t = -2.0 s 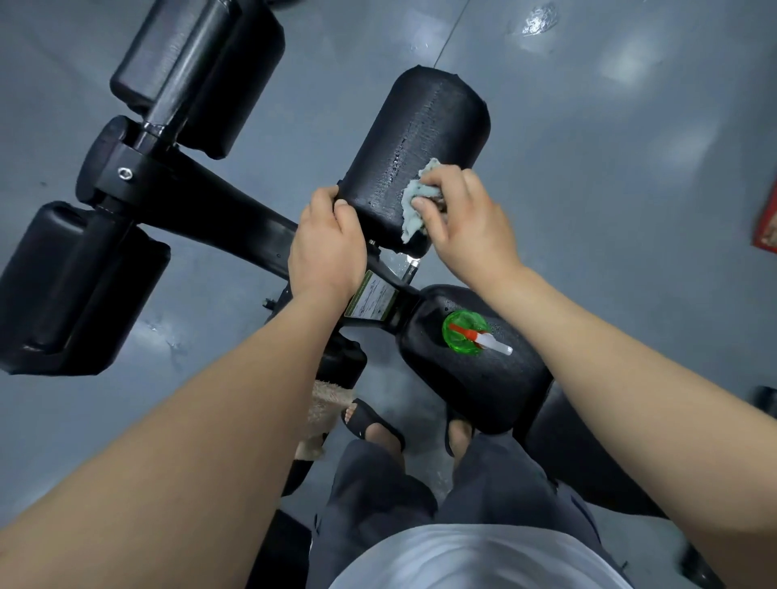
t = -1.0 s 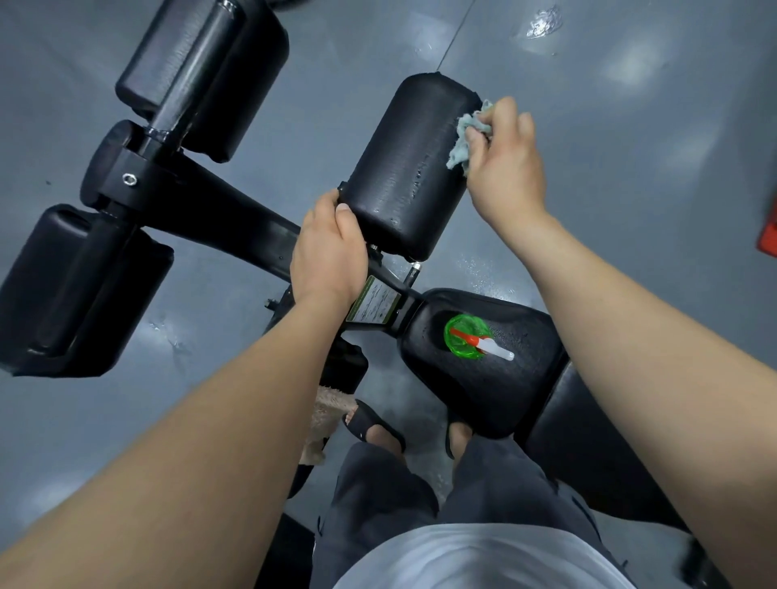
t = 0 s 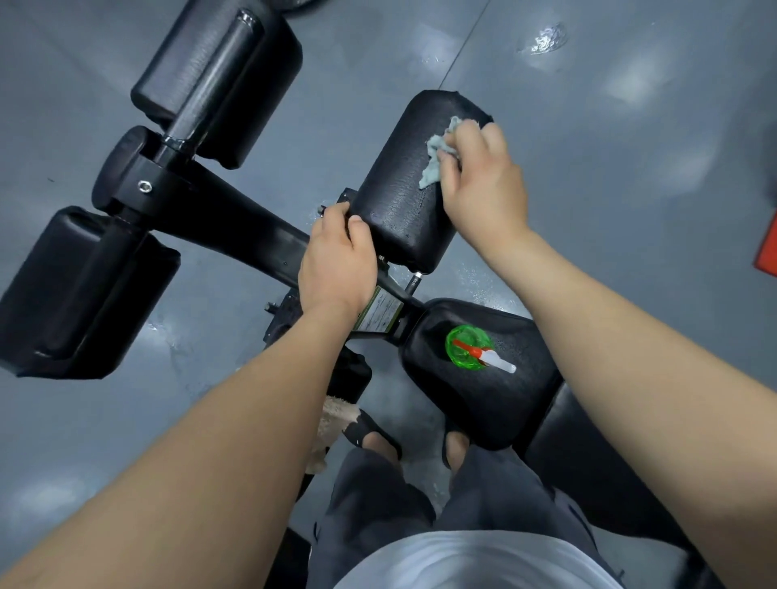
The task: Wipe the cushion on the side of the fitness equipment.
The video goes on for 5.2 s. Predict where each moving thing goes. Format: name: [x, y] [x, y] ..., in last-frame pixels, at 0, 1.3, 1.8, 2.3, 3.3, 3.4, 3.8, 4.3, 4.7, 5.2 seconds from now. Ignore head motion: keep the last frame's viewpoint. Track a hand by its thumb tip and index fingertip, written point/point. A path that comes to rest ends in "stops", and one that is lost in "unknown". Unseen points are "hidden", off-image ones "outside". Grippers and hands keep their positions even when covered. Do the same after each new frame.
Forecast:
light blue cloth: [438, 154] [421, 165] [447, 115] [460, 124] [423, 157] [412, 183] [445, 123] [391, 218] [434, 189] [437, 188]
right hand: [447, 155]/[453, 146] [430, 172]/[431, 156] [453, 111]/[466, 84] [474, 118]/[479, 110] [433, 149]/[428, 131] [421, 176]/[415, 157] [456, 111]/[457, 95] [396, 219]/[391, 201] [442, 188]/[441, 163] [449, 185]/[449, 165]

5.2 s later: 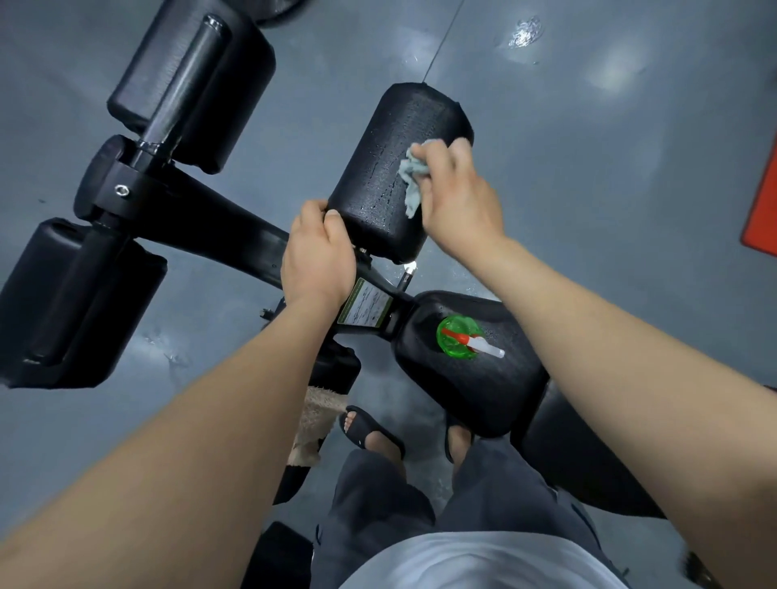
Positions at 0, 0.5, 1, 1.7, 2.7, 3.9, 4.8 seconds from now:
light blue cloth: [412, 179] [396, 164] [411, 185] [409, 169] [405, 165] [418, 116] [409, 103]
left hand: [324, 214]/[328, 209] [321, 215]/[325, 209] [321, 213]/[318, 201] [319, 211]/[316, 196] [321, 210]/[318, 195] stops
right hand: [422, 174]/[421, 155] [411, 160]/[409, 144] [422, 183]/[424, 162] [419, 163]/[427, 152] [407, 170]/[410, 149] [421, 106]/[427, 95] [412, 90]/[416, 81]

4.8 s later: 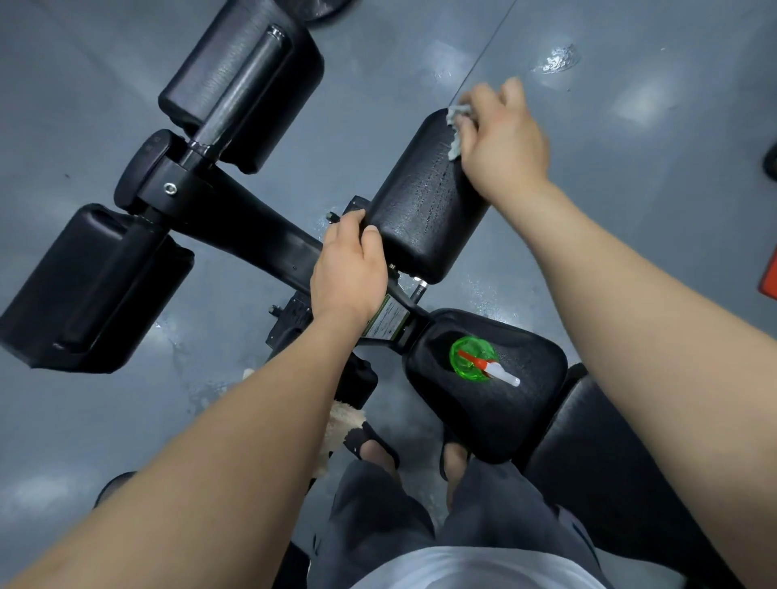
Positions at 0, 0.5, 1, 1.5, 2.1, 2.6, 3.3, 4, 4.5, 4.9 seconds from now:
light blue cloth: [456, 128] [423, 184] [445, 157] [408, 236] [446, 173] [474, 152] [434, 256] [374, 288] [362, 299] [359, 306]
left hand: [361, 228]/[359, 210] [355, 224]/[358, 211] [355, 228]/[361, 218] [353, 227]/[359, 219] [354, 230]/[358, 219] [354, 231]/[362, 220] [365, 237]/[358, 236] [287, 270]/[306, 275] [302, 284]/[293, 273] [286, 314]/[267, 288]
right hand: [462, 116]/[466, 107] [433, 182]/[429, 174] [452, 148]/[455, 136] [419, 239]/[416, 228] [456, 171]/[456, 165] [482, 149]/[483, 144] [435, 247]/[435, 228] [426, 262]/[411, 255] [431, 299]/[405, 264] [412, 316]/[398, 307]

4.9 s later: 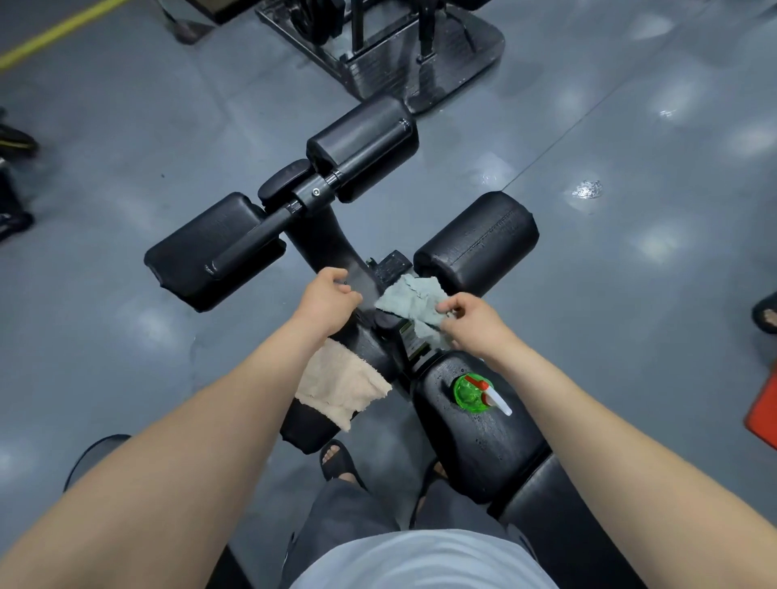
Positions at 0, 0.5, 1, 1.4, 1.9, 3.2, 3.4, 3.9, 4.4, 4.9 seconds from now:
light blue cloth: [414, 300] [414, 294] [414, 294] [422, 306] [412, 329] stops
beige cloth: [339, 381] [344, 380] [364, 332] [469, 305] [483, 299] [507, 225] [492, 237] [450, 277] [504, 250] [515, 206]
left hand: [359, 295]/[348, 276] [345, 371]/[303, 362] [351, 327]/[357, 321] [408, 295]/[411, 287] [392, 322]/[403, 314] [436, 253]/[424, 239] [434, 253]/[425, 239] [432, 252]/[424, 239] [432, 253]/[427, 240] [433, 254]/[433, 244]
right hand: [446, 322]/[437, 313] [385, 332]/[390, 340] [377, 341]/[365, 310] [481, 302]/[472, 307] [499, 296]/[495, 288] [519, 242]/[506, 227] [508, 253]/[492, 239] [477, 292]/[452, 279] [515, 263]/[507, 251] [530, 218]/[511, 203]

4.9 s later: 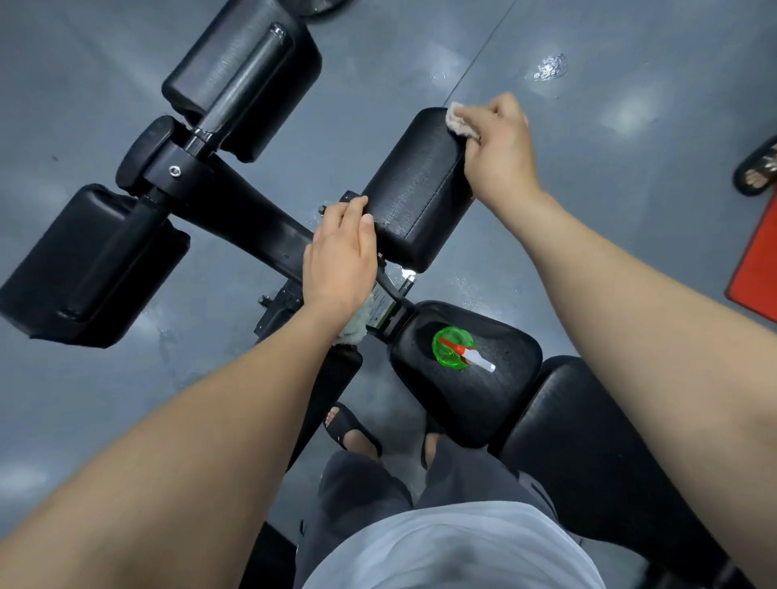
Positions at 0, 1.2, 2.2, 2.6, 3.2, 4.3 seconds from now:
beige cloth: [459, 121] [388, 243] [440, 147] [465, 138] [458, 127] [422, 189]
left hand: [362, 216]/[362, 199] [340, 225]/[348, 207] [349, 227]/[360, 217] [348, 223]/[352, 210] [354, 223]/[355, 212] [344, 226]/[353, 214]
right hand: [479, 136]/[453, 119] [420, 253]/[387, 242] [453, 157]/[447, 159] [477, 159]/[470, 151] [468, 147]/[457, 140] [427, 194]/[422, 186]

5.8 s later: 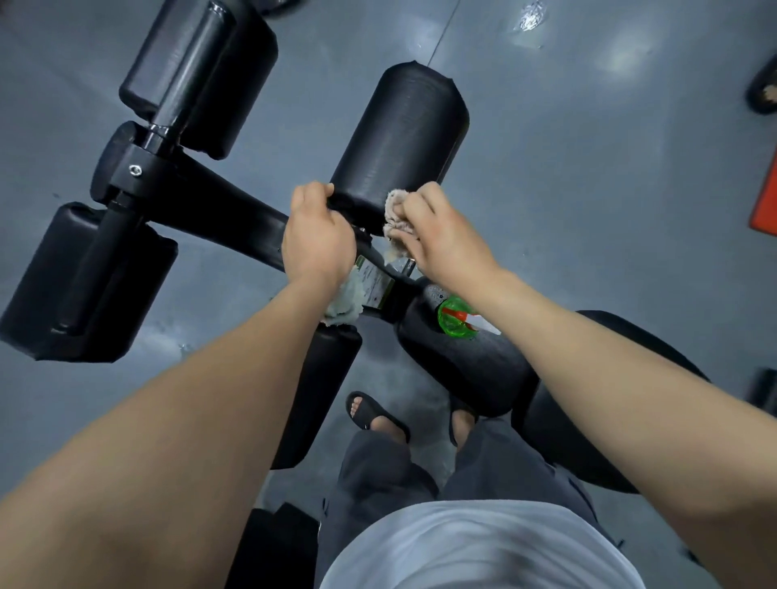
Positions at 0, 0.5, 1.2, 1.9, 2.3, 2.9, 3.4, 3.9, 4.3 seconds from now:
beige cloth: [396, 219] [441, 127] [434, 69] [388, 138] [385, 123] [385, 196] [386, 134] [427, 72] [427, 78]
right hand: [399, 229]/[406, 214] [449, 128]/[444, 114] [441, 60]/[435, 73] [408, 157]/[381, 142] [407, 132]/[388, 127] [399, 203]/[394, 196] [396, 141]/[386, 124] [435, 68]/[423, 68] [439, 95]/[421, 70]

